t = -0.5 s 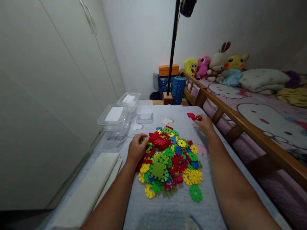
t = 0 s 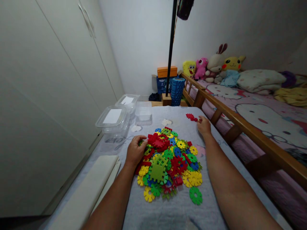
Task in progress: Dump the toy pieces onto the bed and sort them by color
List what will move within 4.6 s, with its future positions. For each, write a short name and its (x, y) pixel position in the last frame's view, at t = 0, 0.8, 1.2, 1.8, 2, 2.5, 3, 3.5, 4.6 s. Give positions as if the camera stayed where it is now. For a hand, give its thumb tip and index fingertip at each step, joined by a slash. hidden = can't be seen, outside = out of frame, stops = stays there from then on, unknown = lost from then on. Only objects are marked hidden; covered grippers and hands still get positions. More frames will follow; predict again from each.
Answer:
red square toy piece: (168, 129) (168, 129) (171, 128) (175, 125) (197, 120) (197, 119) (198, 119) (194, 118) hidden
olive green square toy piece: (166, 132) (166, 132) (166, 132) (166, 132) (166, 132) (166, 132) (166, 132) (166, 132) (172, 121)
right hand: (198, 123)/(197, 117) (179, 127)/(176, 126) (175, 131)/(172, 131) (179, 127)/(177, 127) (197, 122)/(196, 121) (201, 123)/(200, 121) (201, 124)/(200, 119) (196, 121)/(196, 115) (176, 125)/(176, 124)

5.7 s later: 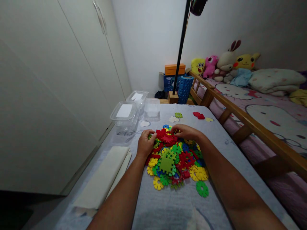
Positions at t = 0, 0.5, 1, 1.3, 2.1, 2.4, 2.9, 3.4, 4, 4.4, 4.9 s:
red open-frame toy piece: (169, 132) (177, 123) (205, 116) (202, 117) (201, 116) hidden hidden hidden hidden hidden hidden
red notched toy piece: hidden hidden hidden hidden hidden (163, 131) (165, 132) (186, 132) (190, 134) (201, 118) (199, 117)
right hand: (175, 136)/(171, 135) (183, 127)/(180, 128) (208, 122)/(204, 119) (205, 121)/(202, 117) (203, 122)/(200, 119) (197, 118)/(193, 116) (168, 134)/(162, 132) (187, 122)/(184, 122) (193, 135)/(195, 134) (200, 119)/(202, 121) (200, 121)/(199, 116)

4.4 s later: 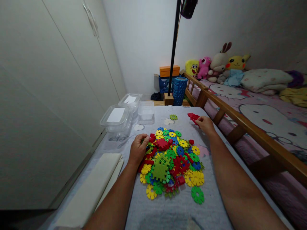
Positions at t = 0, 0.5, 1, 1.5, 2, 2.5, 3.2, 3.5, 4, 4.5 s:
flat red toy piece: hidden hidden hidden hidden (169, 140) (198, 118) (197, 119) (195, 119) hidden hidden
right hand: (194, 121)/(197, 123) (195, 122)/(193, 118) (191, 124)/(188, 120) (179, 126)/(178, 127) (171, 144)/(170, 143) (199, 120)/(198, 120) (199, 125)/(195, 125) (198, 126)/(194, 124) (184, 128)/(181, 127) (181, 135)/(182, 132)

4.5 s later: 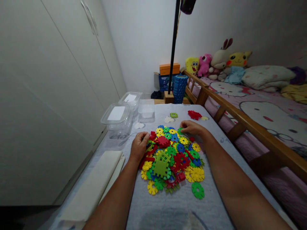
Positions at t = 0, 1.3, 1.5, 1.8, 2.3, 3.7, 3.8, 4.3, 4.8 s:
green snowflake disc: (180, 130) hidden hidden hidden (204, 132) stops
small red toy block: (192, 139) (192, 139) (192, 138) (193, 134) (201, 119) hidden hidden hidden hidden
yellow snowflake disc: (184, 141) (184, 141) (184, 141) (184, 141) (184, 141) (184, 141) (183, 140) (188, 138) (206, 141)
right hand: (181, 133)/(182, 130) (196, 135)/(195, 134) (192, 141)/(191, 138) (194, 136)/(194, 135) (201, 121)/(203, 120) (185, 145)/(182, 138) (184, 144)/(183, 138) (186, 139)/(188, 141) (207, 139)/(205, 138)

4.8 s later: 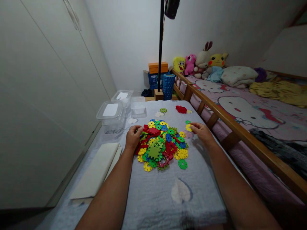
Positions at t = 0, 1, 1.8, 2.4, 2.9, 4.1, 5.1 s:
yellow snowflake disc: (189, 128) hidden (197, 135) (197, 136) stops
blue snowflake disc: hidden hidden (179, 135) (179, 135) (179, 135) (189, 135) (204, 155)
right hand: (189, 127)/(188, 126) (185, 135)/(181, 130) (202, 133)/(200, 133) (196, 137)/(196, 133) (193, 137)/(193, 134) (190, 134)/(189, 133) (185, 132)/(184, 130)

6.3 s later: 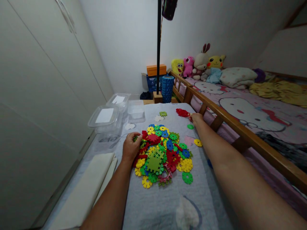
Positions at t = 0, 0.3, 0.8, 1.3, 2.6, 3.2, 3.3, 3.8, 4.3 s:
pinkish red toy piece: (190, 118) (189, 116) (184, 115) (183, 114) hidden hidden hidden hidden hidden
green snowflake disc: (174, 137) (174, 137) (174, 137) (174, 137) (174, 136) (182, 124) (190, 125) (193, 126) (191, 126)
right hand: (188, 116)/(190, 114) (188, 118)/(187, 115) (184, 120)/(181, 115) (185, 119)/(182, 115) (171, 136)/(173, 135) (182, 123)/(181, 123) (190, 122)/(190, 121) (196, 127)/(194, 125) (193, 129)/(190, 129)

